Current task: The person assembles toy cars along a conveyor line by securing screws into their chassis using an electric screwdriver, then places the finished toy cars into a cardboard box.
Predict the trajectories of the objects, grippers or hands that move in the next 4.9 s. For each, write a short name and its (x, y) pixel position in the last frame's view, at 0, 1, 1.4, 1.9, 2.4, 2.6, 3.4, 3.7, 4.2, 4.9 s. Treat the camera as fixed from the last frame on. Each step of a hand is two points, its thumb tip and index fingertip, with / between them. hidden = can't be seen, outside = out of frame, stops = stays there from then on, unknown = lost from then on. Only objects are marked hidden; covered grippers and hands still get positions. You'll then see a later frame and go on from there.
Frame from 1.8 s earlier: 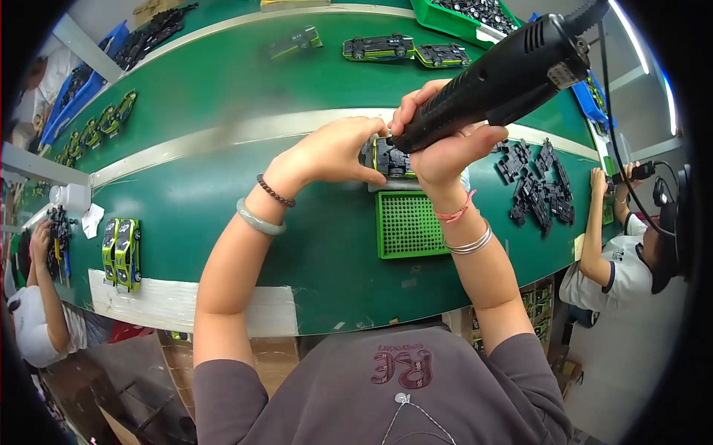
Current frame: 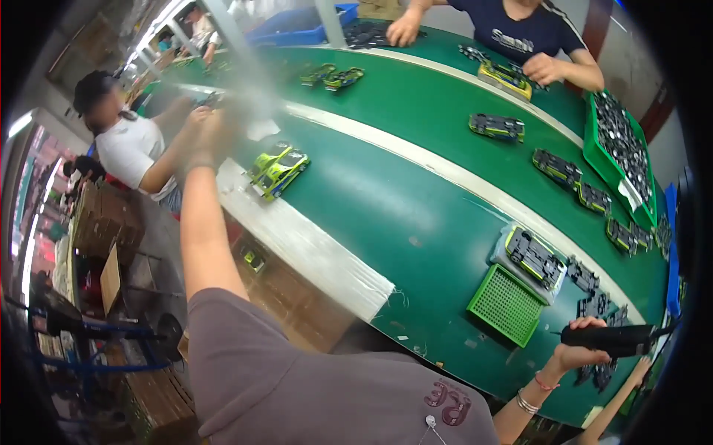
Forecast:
black electric screwdriver: (610, 339) (600, 338) (597, 340) (597, 340) (599, 344) (608, 341) (596, 347) (596, 346) (598, 341) (600, 341)
lime green toy car: (533, 258) (464, 134) (502, 174) (549, 209) (305, 138) (217, 230) hidden hidden hidden hidden
lime green toy car: (556, 168) (556, 168) (556, 168) (556, 168) (556, 168) (556, 168) (556, 168) (575, 180) (562, 209) (535, 259)
left hand: (247, 129)/(232, 111) (463, 141)/(473, 110) (531, 181)/(543, 158) (543, 214)/(557, 207) (295, 158)/(295, 136) (216, 235)/(208, 229) (353, 112)/(354, 97) (564, 183)/(575, 169) (547, 218)/(563, 198) (521, 271)/(540, 257)
right hand: (606, 362)/(594, 319) (590, 362)/(578, 320) (591, 353)/(577, 319) (587, 357)/(576, 321) (587, 374)/(582, 319) (603, 366)/(591, 317) (586, 376)/(580, 326) (584, 370)/(573, 323) stops

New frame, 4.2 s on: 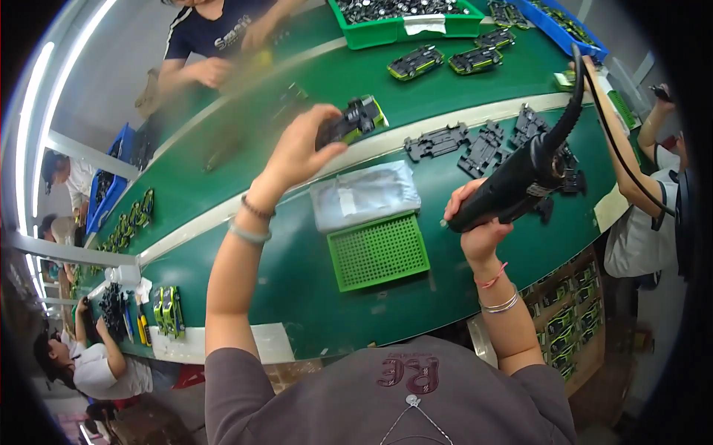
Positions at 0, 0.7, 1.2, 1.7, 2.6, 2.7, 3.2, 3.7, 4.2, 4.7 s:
black electric screwdriver: (507, 189) (507, 191) (508, 191) (506, 190) (503, 193) (503, 185) (428, 184) (401, 182) (446, 171) (455, 119)
lime green toy car: (350, 123) (363, 192) (366, 191) (365, 192) (368, 193) (363, 194) (361, 193) (359, 190) (364, 195) (363, 194)
left hand: (341, 148)/(337, 116) (360, 215)/(361, 189) (372, 206)/(365, 181) (370, 206)/(377, 193) (369, 214)/(370, 183) (360, 215)/(369, 190) stops
right hand: (517, 232)/(466, 192) (515, 235)/(463, 195) (519, 234)/(465, 195) (513, 238)/(465, 194) (508, 242)/(459, 197) (511, 231)/(459, 192) (462, 244)/(370, 201) (419, 235)/(360, 202) (494, 234)/(382, 176) (486, 168)/(405, 132)

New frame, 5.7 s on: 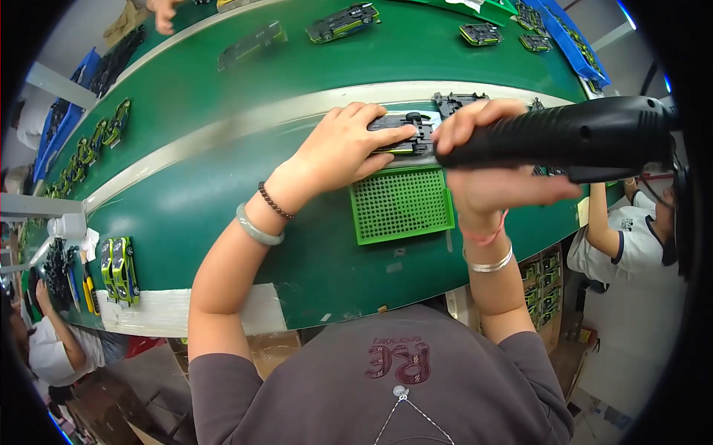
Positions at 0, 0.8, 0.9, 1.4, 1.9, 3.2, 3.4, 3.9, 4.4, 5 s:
black electric screwdriver: (555, 136) (475, 130) (471, 125) (473, 41) (400, 33) (542, 159) (541, 161) (538, 156) (537, 138) (537, 157)
lime green toy car: (396, 135) (390, 130) (390, 131) (373, 139) (364, 142) (268, 76) (357, 55) (181, 124) (158, 368) hidden
left hand: (386, 155)/(412, 132) (386, 157)/(409, 134) (383, 161)/(405, 131) (346, 160)/(342, 118) (347, 163)/(348, 121) (277, 58)/(267, 45) (357, 52)/(356, 39) (177, 138)/(167, 120) (157, 370)/(155, 378) (114, 343)/(114, 346)
right hand: (578, 212)/(486, 116) (490, 190)/(404, 145) (484, 184)/(402, 140) (524, 113)/(379, 61) (420, 89)/(340, 83) (552, 195)/(503, 156) (551, 198)/(503, 158) (547, 188)/(504, 147) (547, 164)/(503, 133) (545, 192)/(501, 149)

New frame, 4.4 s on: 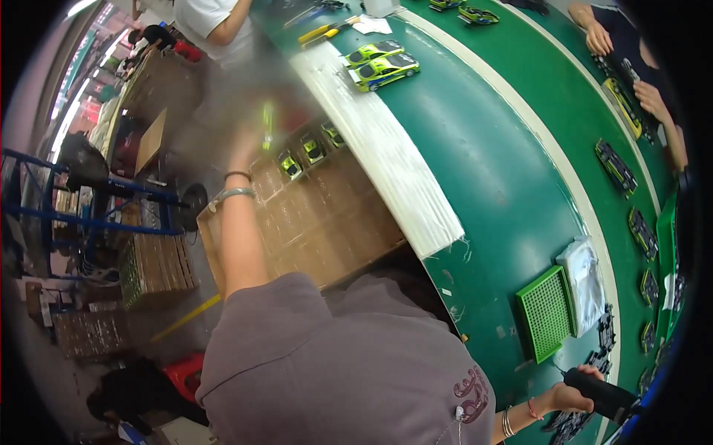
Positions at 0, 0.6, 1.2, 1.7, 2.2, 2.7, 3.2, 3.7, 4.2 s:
black electric screwdriver: (602, 395) (593, 400) (587, 406) (598, 398) (588, 425) (609, 365) (605, 365) (604, 367) (603, 372)
lime green toy car: (643, 234) (643, 234) (642, 241) (619, 272) (585, 285) stops
left hand: (266, 125)/(253, 123) (281, 71)/(277, 72) (634, 244)/(645, 232) (610, 267)/(627, 266) (572, 282)/(595, 283) (574, 282)/(596, 282) (574, 282)/(596, 284) (574, 282)/(595, 284) (568, 291)/(582, 289)
right hand: (589, 410)/(596, 370) (574, 418)/(589, 373) (570, 428)/(584, 377) (578, 420)/(589, 369) outside/(595, 388) (582, 400)/(593, 320) (570, 399)/(590, 316) (569, 402)/(591, 320) (572, 408)/(594, 328)

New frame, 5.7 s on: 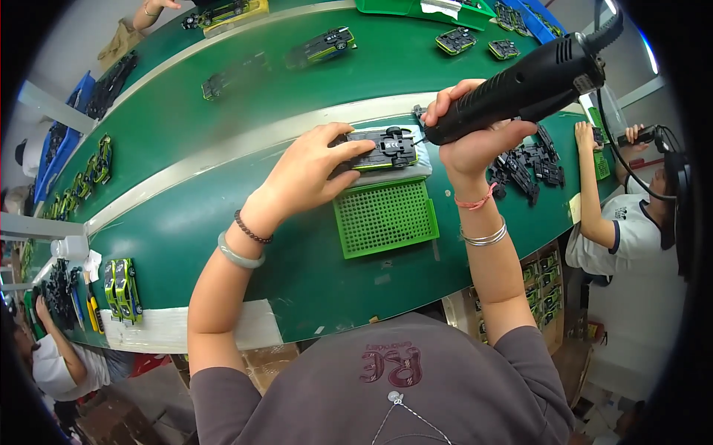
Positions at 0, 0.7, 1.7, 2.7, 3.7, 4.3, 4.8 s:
black electric screwdriver: (513, 91) (474, 68) (444, 135) (385, 54) (543, 125) (526, 156) (518, 153)
lime green toy car: (374, 150) (374, 152) (370, 148) (349, 155) (229, 113) (324, 84) (245, 111)
left hand: (351, 174)/(372, 145) (352, 175)/(370, 144) (353, 172)/(370, 143) (332, 178)/(333, 134) (222, 121)/(219, 81) (347, 74)/(342, 55) (232, 128)/(237, 108)
right hand: (542, 137)/(451, 91) (499, 101)/(426, 92) (458, 189)/(380, 151) (412, 103)/(329, 94) (566, 178)/(479, 120) (535, 192)/(485, 157) (528, 189)/(480, 154)

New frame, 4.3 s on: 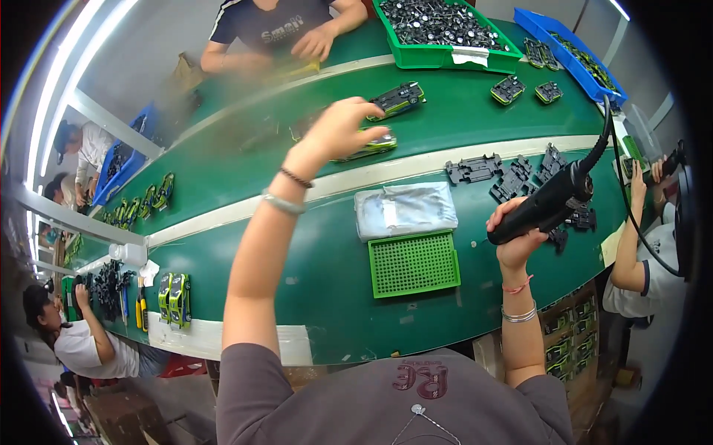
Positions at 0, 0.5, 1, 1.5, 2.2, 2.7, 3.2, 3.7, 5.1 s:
black electric screwdriver: (541, 205) (535, 202) (534, 184) (534, 182) (535, 212) (532, 205) (551, 223) (483, 221) (504, 144)
lime green toy car: (363, 145) (297, 165) (164, 364) hidden hidden hidden hidden hidden hidden
lime green toy car: (309, 125) (309, 125) (309, 125) (309, 125) (309, 125) (380, 142) (407, 204) stops
left hand: (382, 135)/(378, 117) (286, 179)/(290, 161) (171, 376)/(160, 374) (237, 428)/(236, 432) (319, 143)/(313, 125) (370, 162)/(371, 136) (399, 224)/(407, 197) (399, 226)/(407, 199) (390, 226)/(401, 198)
right hand: (548, 240)/(506, 208) (541, 237)/(503, 205) (548, 206)/(508, 182) (547, 198)/(513, 178) (544, 249)/(504, 213) (535, 242)/(497, 210) (557, 264)/(504, 211) (507, 275)/(427, 232) (523, 188)/(455, 155)

